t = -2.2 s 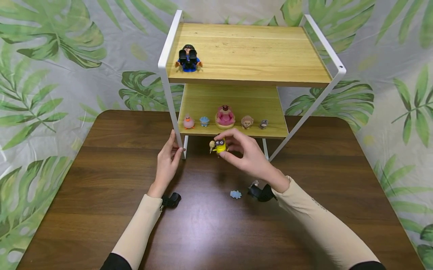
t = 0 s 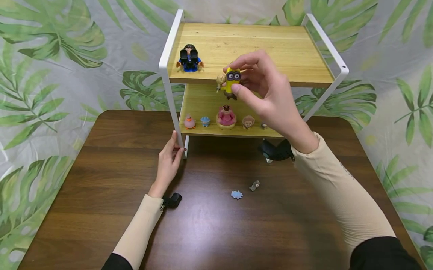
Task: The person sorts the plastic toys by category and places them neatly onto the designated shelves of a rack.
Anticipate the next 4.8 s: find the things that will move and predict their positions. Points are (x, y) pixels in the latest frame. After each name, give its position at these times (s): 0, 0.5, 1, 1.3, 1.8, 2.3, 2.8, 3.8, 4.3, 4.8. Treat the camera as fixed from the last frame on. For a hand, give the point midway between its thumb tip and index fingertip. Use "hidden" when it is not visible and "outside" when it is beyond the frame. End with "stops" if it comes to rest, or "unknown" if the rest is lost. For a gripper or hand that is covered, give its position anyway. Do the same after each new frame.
yellow minion figurine: (232, 82) (229, 61) (224, 53) stops
right hand: (237, 79) (232, 54) (227, 45) (227, 44) (224, 45) (224, 45) (235, 46) (262, 76) (257, 106) (248, 134)

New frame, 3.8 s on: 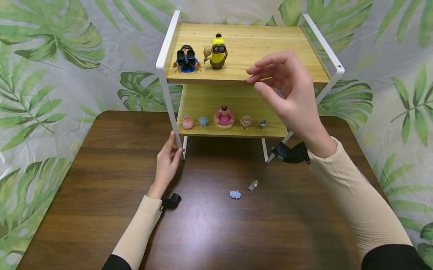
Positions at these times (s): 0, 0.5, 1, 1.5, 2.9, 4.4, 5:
light blue figurine with hat: (235, 194) (235, 194) (235, 194) (235, 194) (235, 194) (236, 187) (237, 178)
right hand: (258, 76) (254, 106) (246, 133) (243, 154) (236, 194) (235, 187) (236, 178)

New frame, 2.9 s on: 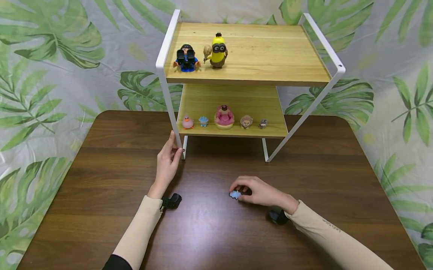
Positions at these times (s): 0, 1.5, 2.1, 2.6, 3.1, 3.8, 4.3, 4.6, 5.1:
light blue figurine with hat: (235, 194) (237, 187) (237, 178) (237, 174) (239, 165) (242, 154) (246, 141) (248, 135) (250, 120)
right hand: (236, 194) (235, 187) (236, 178) (236, 172) (238, 165) (241, 155) (245, 143) (248, 136) (250, 121)

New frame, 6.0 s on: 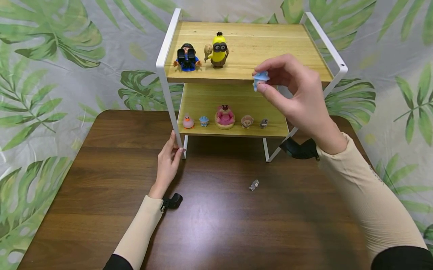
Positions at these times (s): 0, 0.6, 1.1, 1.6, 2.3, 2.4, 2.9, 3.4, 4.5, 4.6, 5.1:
light blue figurine with hat: (260, 80) (252, 61) (248, 57) stops
right hand: (261, 80) (253, 60) (247, 54) (247, 57) (260, 56) (265, 57) (277, 74) (274, 97) (260, 142) (259, 145) (255, 159)

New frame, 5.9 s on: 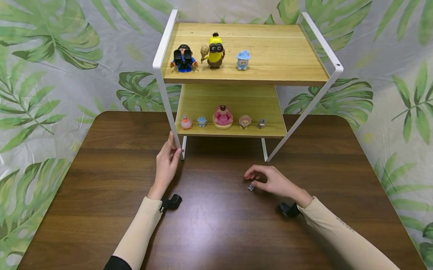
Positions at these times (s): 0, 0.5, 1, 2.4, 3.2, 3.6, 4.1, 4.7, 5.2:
gray bunny figurine: (252, 186) (252, 184) (252, 181) (253, 166) (255, 158) (256, 154) (258, 143) (263, 125) (271, 103)
right hand: (251, 180) (253, 183) (252, 180) (253, 163) (256, 157) (256, 152) (259, 142) (265, 124) (273, 100)

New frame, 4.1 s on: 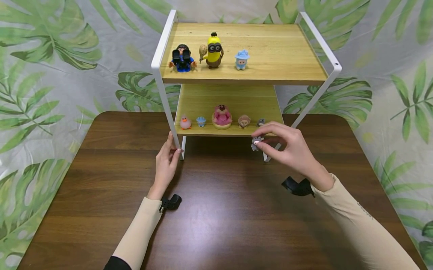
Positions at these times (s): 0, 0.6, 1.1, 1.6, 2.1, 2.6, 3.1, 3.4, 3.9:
gray bunny figurine: (257, 143) (262, 124) (270, 102) (276, 81) (278, 65) (274, 61) stops
right hand: (259, 142) (264, 124) (272, 100) (279, 78) (280, 61) (276, 54) (277, 55) (282, 53) (299, 70)

